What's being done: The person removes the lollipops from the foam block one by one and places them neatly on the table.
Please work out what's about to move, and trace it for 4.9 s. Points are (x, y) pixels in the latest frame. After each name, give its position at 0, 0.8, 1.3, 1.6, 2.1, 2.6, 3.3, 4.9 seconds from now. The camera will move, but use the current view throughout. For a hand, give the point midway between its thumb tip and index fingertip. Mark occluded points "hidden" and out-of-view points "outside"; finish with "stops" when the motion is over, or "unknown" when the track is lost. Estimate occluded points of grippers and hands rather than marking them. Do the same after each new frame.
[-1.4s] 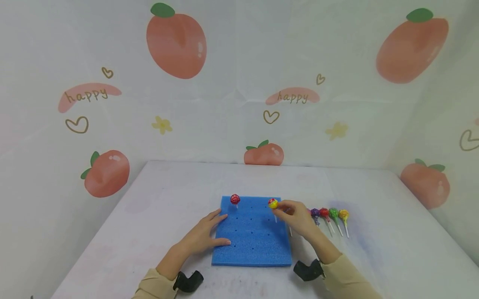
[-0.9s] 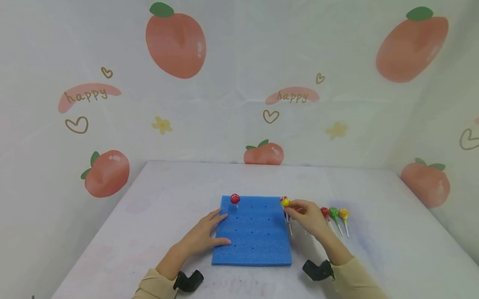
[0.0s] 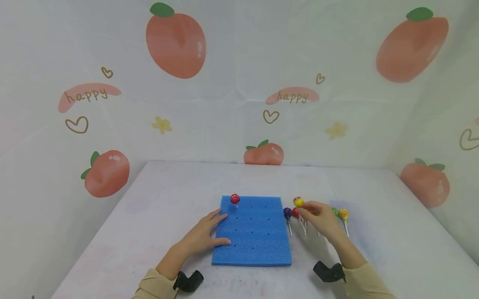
yellow lollipop: (299, 203) (311, 203) (320, 203) (324, 204) (333, 203) (342, 204) (350, 206) (356, 211)
right hand: (296, 210) (310, 210) (319, 211) (324, 211) (332, 211) (342, 211) (351, 213) (356, 219)

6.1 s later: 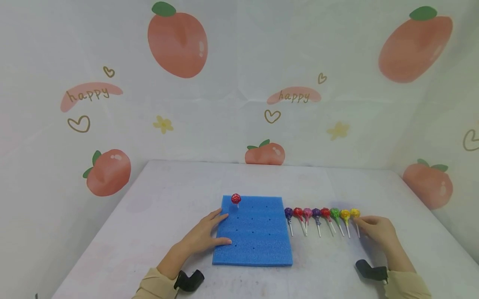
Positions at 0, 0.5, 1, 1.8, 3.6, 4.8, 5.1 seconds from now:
right hand: (357, 222) (356, 222) (357, 223) (357, 222) (273, 208) (239, 203) (236, 204)

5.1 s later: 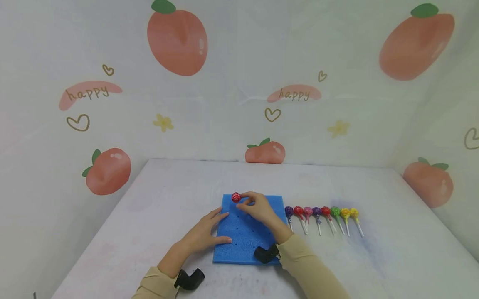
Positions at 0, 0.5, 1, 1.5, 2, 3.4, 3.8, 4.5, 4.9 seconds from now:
red lollipop: (236, 199) (237, 200) (237, 201) (237, 197) (240, 197) (254, 199) (260, 199) (268, 198) (274, 198)
right hand: (236, 203) (234, 205) (234, 205) (234, 202) (236, 202) (252, 206) (258, 207) (267, 206) (272, 206)

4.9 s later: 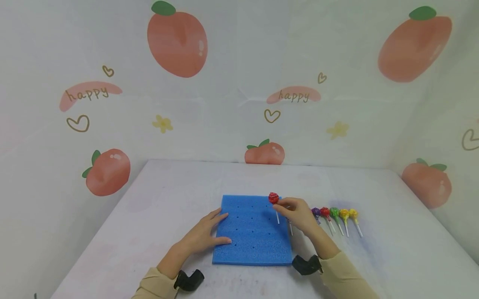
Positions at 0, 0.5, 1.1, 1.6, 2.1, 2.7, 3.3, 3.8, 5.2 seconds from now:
red lollipop: (274, 199) (283, 199) (294, 198) (305, 199) (315, 200) (327, 201) (338, 203) (347, 202) (361, 207)
right hand: (272, 207) (281, 206) (293, 206) (304, 207) (315, 208) (328, 209) (339, 209) (348, 209) (364, 212)

